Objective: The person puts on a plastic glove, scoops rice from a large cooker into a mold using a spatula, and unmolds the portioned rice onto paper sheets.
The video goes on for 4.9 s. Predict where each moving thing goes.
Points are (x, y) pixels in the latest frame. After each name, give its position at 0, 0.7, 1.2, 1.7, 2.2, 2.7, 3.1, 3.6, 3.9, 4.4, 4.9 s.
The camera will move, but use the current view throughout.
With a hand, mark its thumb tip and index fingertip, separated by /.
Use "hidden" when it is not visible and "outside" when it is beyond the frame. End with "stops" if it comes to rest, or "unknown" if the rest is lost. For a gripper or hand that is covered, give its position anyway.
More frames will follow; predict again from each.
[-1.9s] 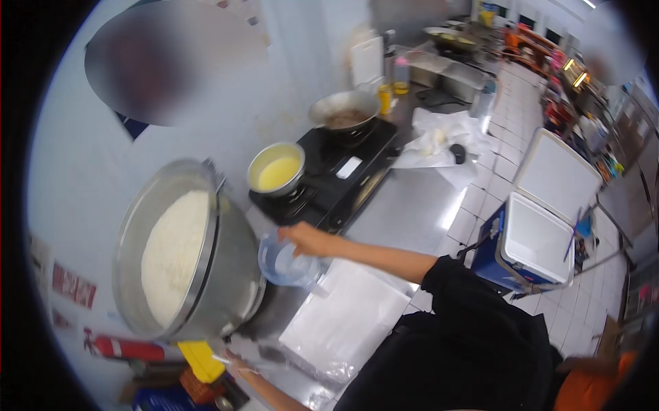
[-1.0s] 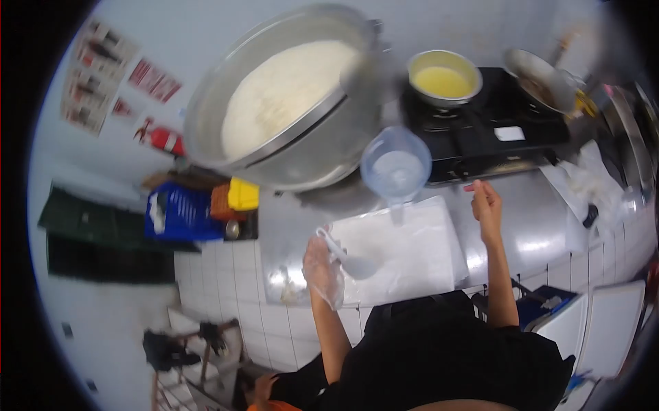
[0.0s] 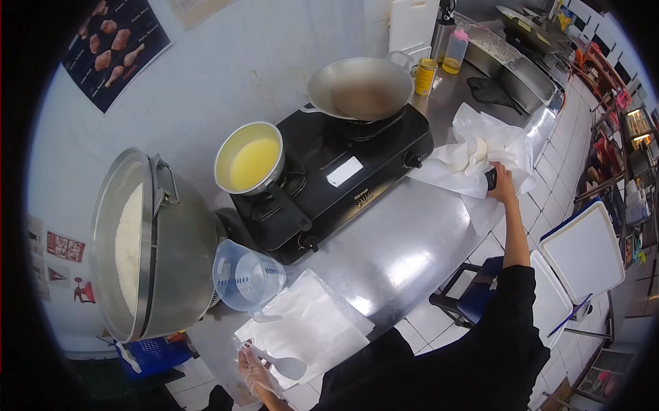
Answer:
white rice paddle: (278, 363) (252, 347) (197, 378) (191, 382) (225, 329) (227, 311) (237, 301) (93, 276) (78, 266) (76, 267) (68, 256)
small black bowl mold: (492, 178) (359, 291) (196, 379) (107, 356) (113, 267) (130, 277) (141, 304) (95, 278) (85, 284) (91, 271) (73, 276)
molded rice portion: hidden hidden hidden hidden hidden hidden (140, 311) (94, 278) (81, 289) (93, 285) (77, 289)
left hand: (246, 349)/(248, 343) (232, 342)/(251, 326) (178, 381)/(190, 366) (112, 380)/(100, 345) (113, 272)/(106, 262) (135, 284)/(125, 276) (137, 289)/(137, 287) (71, 264)/(93, 254) (57, 269)/(77, 254) (69, 264)/(79, 252) (55, 279)/(62, 259)
right hand: (488, 194)/(492, 163) (378, 326)/(362, 252) (214, 407)/(179, 361) (197, 385)/(178, 366) (226, 323)/(220, 318) (227, 303)/(226, 297) (240, 289)/(244, 278) (44, 209)/(49, 196) (41, 228)/(46, 224) unknown

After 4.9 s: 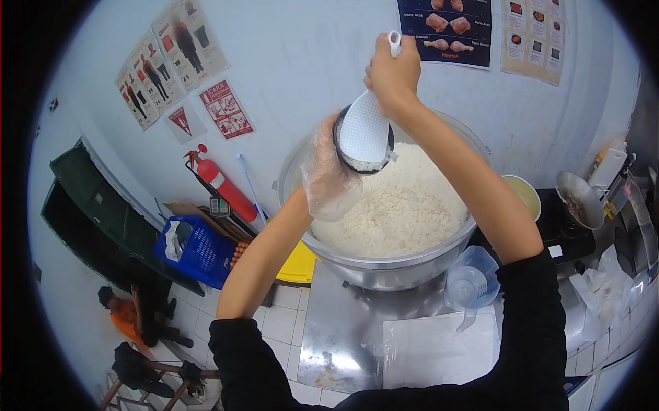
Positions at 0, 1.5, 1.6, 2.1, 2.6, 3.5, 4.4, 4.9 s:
white rice paddle: (369, 119) (469, 134) (516, 193) (505, 334) (508, 349) (498, 333) (540, 346) (590, 313)
small black bowl mold: (364, 141) (330, 244) (372, 323) (463, 351) (464, 354) (432, 355) (491, 315) (495, 321)
white paper sheet: (440, 350) (440, 350) (440, 350) (440, 350) (440, 350) (440, 350) (469, 357) (542, 333)
molded rice portion: (362, 156) (331, 248) (373, 326) hidden hidden (466, 356) (498, 350) (560, 319)
left hand: (333, 110)/(360, 112) (304, 218)/(364, 209) (352, 292)/(411, 296) (471, 357)/(469, 338) (463, 362)/(460, 339) (446, 366)/(422, 339) (501, 312)/(491, 309) (500, 325)/(491, 311)
right hand: (376, 37)/(383, 42) (526, 64)/(520, 64) (562, 130)/(557, 126) (496, 335)/(507, 322) (482, 337)/(487, 327) (486, 336)/(493, 326) (535, 337)/(538, 339) (588, 296)/(587, 292)

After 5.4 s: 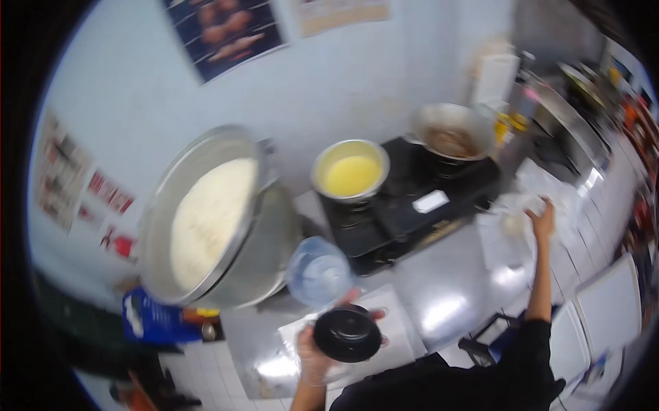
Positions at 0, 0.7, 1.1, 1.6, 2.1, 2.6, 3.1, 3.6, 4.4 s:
white rice paddle: (533, 214) (494, 218) (523, 223) (529, 217) (292, 187) (148, 234) (129, 222) (125, 210) (129, 232)
small black bowl mold: (347, 333) (213, 197) (236, 219) (229, 235) (186, 238) (148, 235) (145, 213) (147, 221) (136, 206)
molded rice portion: hidden hidden hidden hidden (183, 242) (141, 240) (141, 213) (147, 233) (133, 207)
left hand: (299, 323)/(346, 297) (220, 200)/(208, 200) (243, 224)/(232, 225) (236, 241)/(227, 242) (162, 216)/(191, 225) (125, 216)/(148, 206) (122, 199)/(149, 190) (119, 205)/(142, 191) (115, 201)/(133, 188)
right hand: (527, 211)/(542, 197) (494, 218)/(501, 211) (511, 216)/(516, 210) (514, 208)/(520, 202) (279, 78)/(311, 40) (111, 172)/(113, 159) (99, 166)/(94, 155) (98, 152)/(94, 139) (102, 186)/(91, 178)

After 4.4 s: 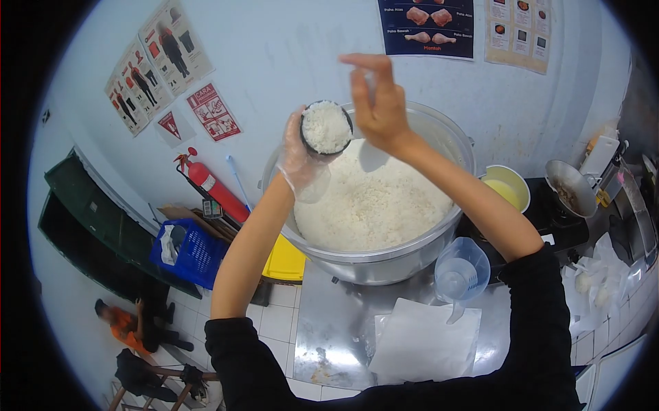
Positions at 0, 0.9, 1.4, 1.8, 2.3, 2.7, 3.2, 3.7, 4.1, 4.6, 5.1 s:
white rice paddle: (373, 150) (485, 301) (502, 330) (482, 365) (470, 350) (478, 359) (485, 359) (479, 355) (500, 361) (570, 326) (599, 276)
small black bowl mold: (326, 128) (411, 288) (436, 338) (441, 344) (441, 343) (440, 342) (434, 335) (484, 342) (472, 309) (478, 318) (514, 324)
white paper sheet: (425, 342) (425, 342) (425, 342) (425, 342) (425, 342) (425, 342) (425, 342) (433, 355) (434, 353) (517, 337) (560, 288)
molded rice portion: (326, 127) hidden hidden hidden hidden hidden (447, 347) (451, 347) (454, 346) (532, 327) (569, 277)

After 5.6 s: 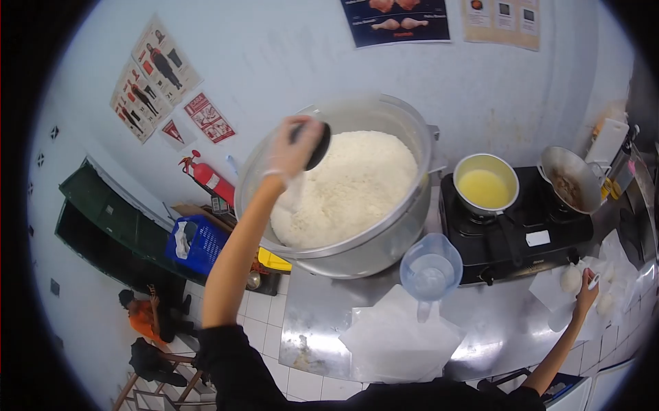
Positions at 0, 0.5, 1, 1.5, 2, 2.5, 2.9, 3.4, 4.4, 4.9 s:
white rice paddle: (592, 285) (592, 295) (600, 294) (566, 295) (344, 143) (293, 139) (310, 93) (288, 129) (292, 147) (269, 155)
small black bowl mold: (312, 144) (349, 184) (358, 210) (330, 214) (279, 147) (320, 161) (282, 136) (281, 144) (264, 138) (289, 168)
molded rice portion: hidden hidden hidden (338, 218) (285, 140) (325, 163) (284, 134) (279, 145) (266, 136) (289, 175)
left hand: (323, 139)/(310, 128) (360, 190)/(340, 181) (368, 220)/(350, 209) (330, 187)/(331, 197) (255, 135)/(290, 126) (286, 131)/(307, 121) (253, 116)/(284, 113) (248, 122)/(283, 120) (234, 120)/(269, 119) (253, 129)/(279, 123)
right hand: (587, 272)/(587, 272) (587, 280)/(589, 281) (596, 280)/(599, 280) (601, 248)/(595, 241) (323, 28)/(327, 40) (276, 57)/(278, 44) (301, 14)/(311, 16) (289, 50)/(294, 43) (260, 68)/(265, 56) (243, 71)/(250, 58)

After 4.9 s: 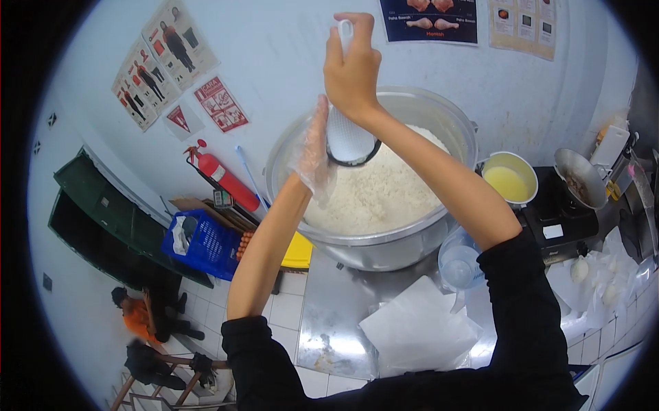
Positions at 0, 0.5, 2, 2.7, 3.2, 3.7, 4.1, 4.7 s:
white rice paddle: (348, 125) hidden (479, 364) (467, 356) (474, 366) (497, 349) (552, 323) (596, 272)
small black bowl mold: (353, 146) (338, 245) (434, 336) (429, 334) (414, 319) (492, 324) (470, 317) (460, 331)
white paper sheet: (418, 328) (418, 328) (418, 328) (418, 328) (418, 328) (437, 336) (476, 337) (549, 288)
molded rice portion: (352, 154) (335, 242) hidden hidden (433, 335) (454, 344) (509, 333) (568, 275)
left hand: (321, 99)/(341, 99) (314, 240)/(372, 227) (437, 343)/(430, 321) (433, 348)/(427, 319) (419, 328)/(414, 307) (496, 322)/(499, 315) (463, 315)/(466, 309) (460, 342)/(450, 314)
right hand: (332, 31)/(343, 20) (602, 81)/(600, 61) (459, 349)/(461, 344) (455, 354)/(465, 347) (456, 355)/(461, 351) (488, 348)/(492, 347) (539, 301)/(545, 296) (589, 273)/(597, 266)

